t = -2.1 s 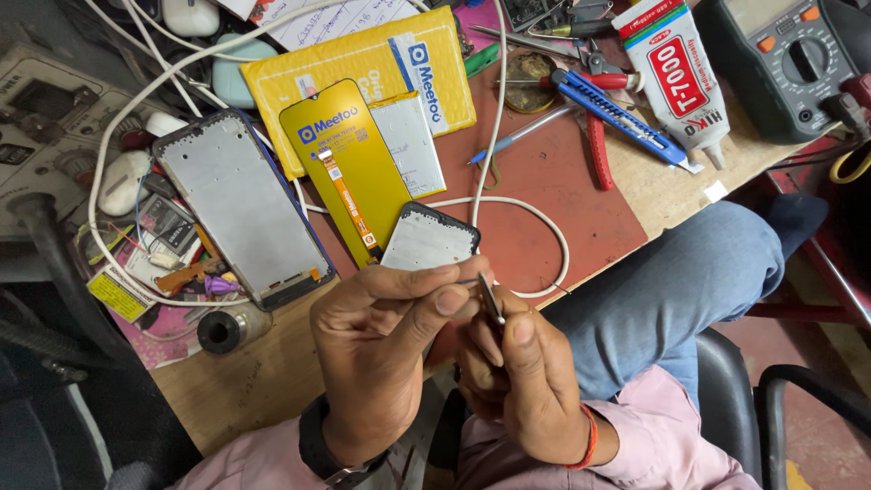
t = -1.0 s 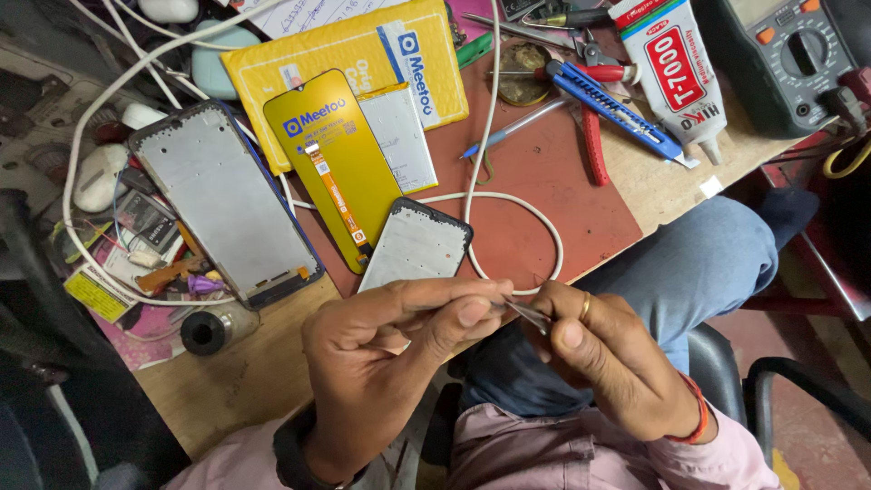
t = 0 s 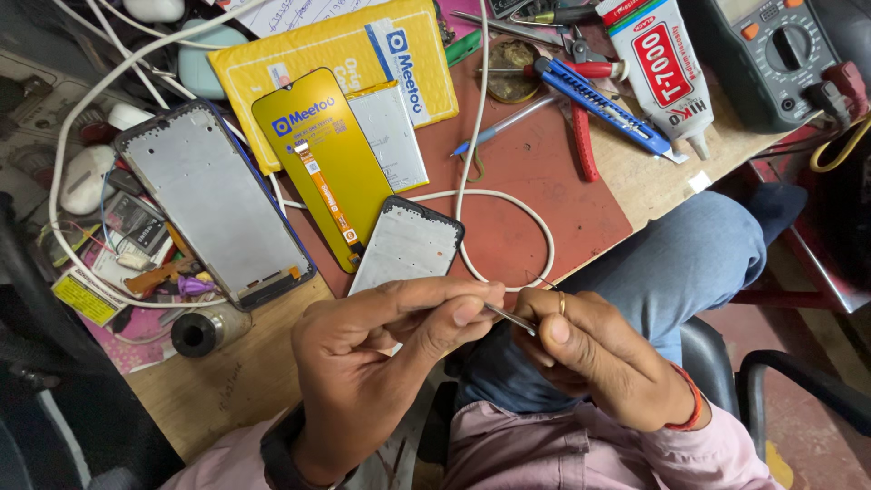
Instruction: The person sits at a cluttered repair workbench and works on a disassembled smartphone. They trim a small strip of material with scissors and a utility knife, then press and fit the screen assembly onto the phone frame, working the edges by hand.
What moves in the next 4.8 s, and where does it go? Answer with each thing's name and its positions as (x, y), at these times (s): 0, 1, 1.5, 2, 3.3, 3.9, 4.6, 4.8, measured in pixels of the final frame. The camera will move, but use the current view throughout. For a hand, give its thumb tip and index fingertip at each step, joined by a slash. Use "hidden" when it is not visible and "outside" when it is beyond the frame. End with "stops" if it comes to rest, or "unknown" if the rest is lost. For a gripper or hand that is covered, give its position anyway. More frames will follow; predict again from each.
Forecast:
left hand: (467, 306)/(483, 283) (458, 300)/(473, 279) (456, 303)/(473, 279) (459, 308)/(476, 283) (451, 307)/(464, 277) (448, 303)/(463, 282) (446, 300)/(460, 285) (443, 302)/(457, 287)
right hand: (560, 320)/(530, 358) (531, 338)/(532, 342) (523, 335)/(521, 335) (537, 337)/(536, 340) (517, 341)/(525, 329) (518, 339)/(532, 323) (515, 337)/(538, 327) (515, 335)/(540, 328)

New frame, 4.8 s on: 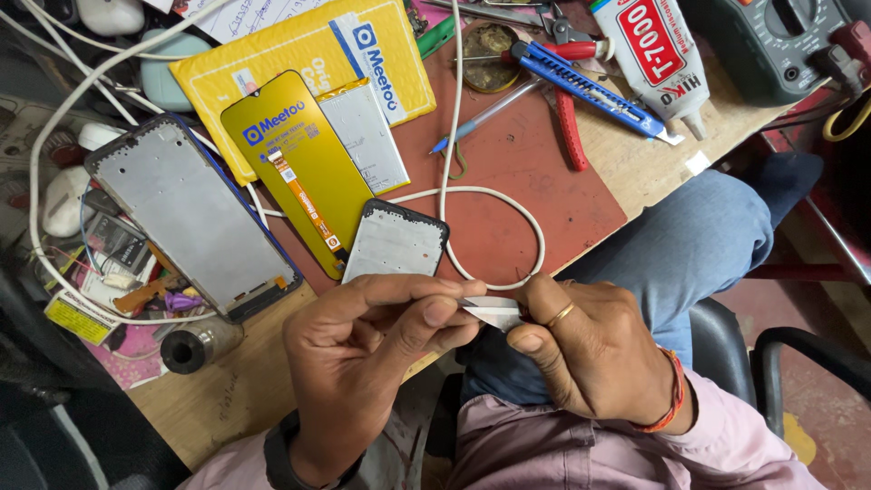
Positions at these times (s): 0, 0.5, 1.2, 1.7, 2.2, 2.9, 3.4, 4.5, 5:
right hand: (512, 332)/(539, 322) (511, 332)/(535, 319) (517, 337)/(525, 314) (508, 332)/(537, 320) (508, 329)/(535, 316) (502, 332)/(536, 317) (505, 324)/(534, 314) (504, 323)/(530, 310) (507, 324)/(530, 304)

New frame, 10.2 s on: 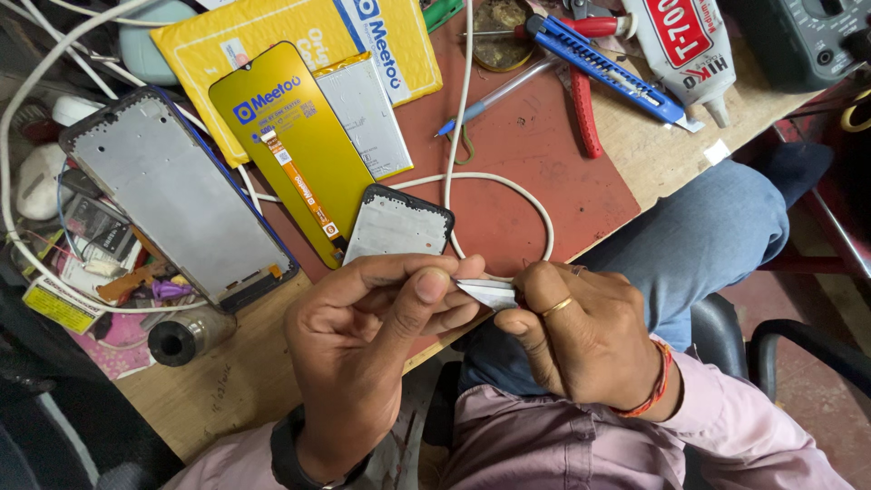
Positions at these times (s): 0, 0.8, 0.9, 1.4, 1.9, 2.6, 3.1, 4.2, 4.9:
red-handled thread snips: (508, 294) (505, 292) (505, 293) (513, 292) (505, 295) (503, 296) (521, 292) (559, 144) (559, 144)
small thin dark strip: hidden hidden hidden (457, 286) hidden hidden (462, 287) (508, 279) hidden
left hand: (425, 279)/(445, 263) (421, 280)/(442, 260) (420, 281)/(443, 263) (422, 278)/(445, 264) (428, 284)/(451, 266) (431, 283)/(451, 267) (429, 286)/(450, 270) (469, 287)/(490, 277) (493, 300)/(472, 247)
right hand: (496, 312)/(531, 301) (493, 310)/(530, 300) (493, 308)/(528, 300) (503, 306)/(530, 298) (496, 316)/(530, 302) (492, 312)/(521, 297) (515, 311)/(534, 298) (535, 278)/(531, 251) (533, 299)/(521, 291)

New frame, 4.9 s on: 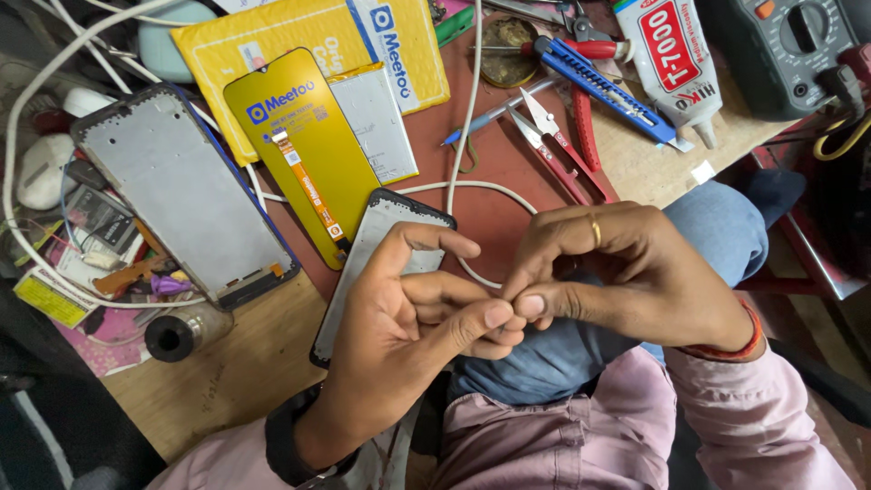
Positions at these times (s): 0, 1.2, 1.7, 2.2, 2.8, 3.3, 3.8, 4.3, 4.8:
left hand: (490, 306)/(470, 254) (484, 324)/(492, 290) (481, 323)/(491, 291) (485, 324)/(491, 294) (478, 317)/(485, 293) (477, 316)/(487, 288) (480, 314)/(489, 284) (483, 321)/(493, 287) (486, 321)/(493, 289)
right hand: (529, 306)/(517, 297) (530, 300)/(537, 283) (531, 300)/(537, 283) (525, 303)/(534, 284) (613, 218)/(625, 207) (526, 307)/(526, 288) (535, 310)/(540, 286) (533, 305)/(541, 283) (533, 302)/(540, 285)

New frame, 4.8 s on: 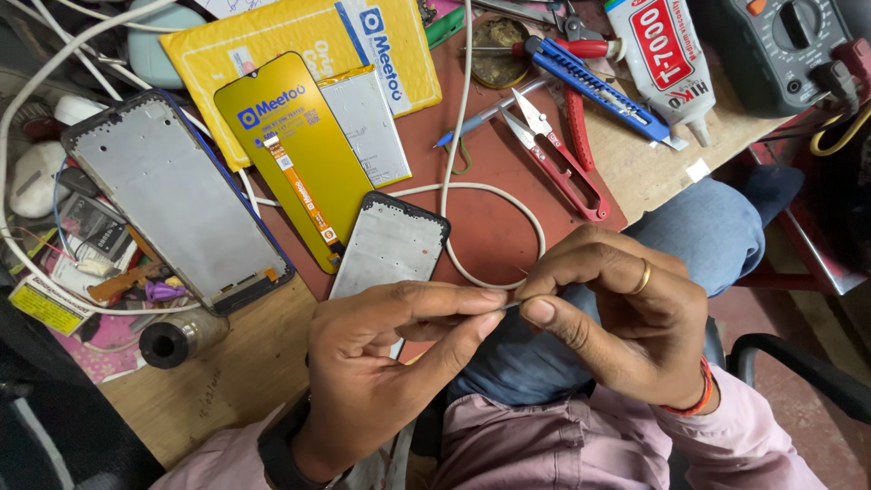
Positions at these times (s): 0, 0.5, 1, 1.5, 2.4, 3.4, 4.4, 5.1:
small thin dark strip: (512, 305) (512, 304) (512, 304) (513, 304) (503, 288) (454, 223) (459, 246) (458, 261)
black phone frame with silver plate: (386, 259) (386, 259) (386, 259) (386, 259) (386, 259) (388, 302) (422, 301) (425, 318)
left hand: (482, 323)/(488, 291) (479, 325)/(485, 293) (480, 323)/(486, 292) (479, 324)/(487, 289) (474, 305)/(483, 280) (408, 237)/(375, 194) (435, 269)/(434, 230) (437, 263)/(440, 244)
right hand: (529, 303)/(536, 286) (528, 305)/(535, 287) (528, 307)/(534, 288) (527, 306)/(537, 287) (515, 283)/(529, 266) (467, 231)/(474, 219) (480, 253)/(488, 230) (475, 269)/(482, 247)

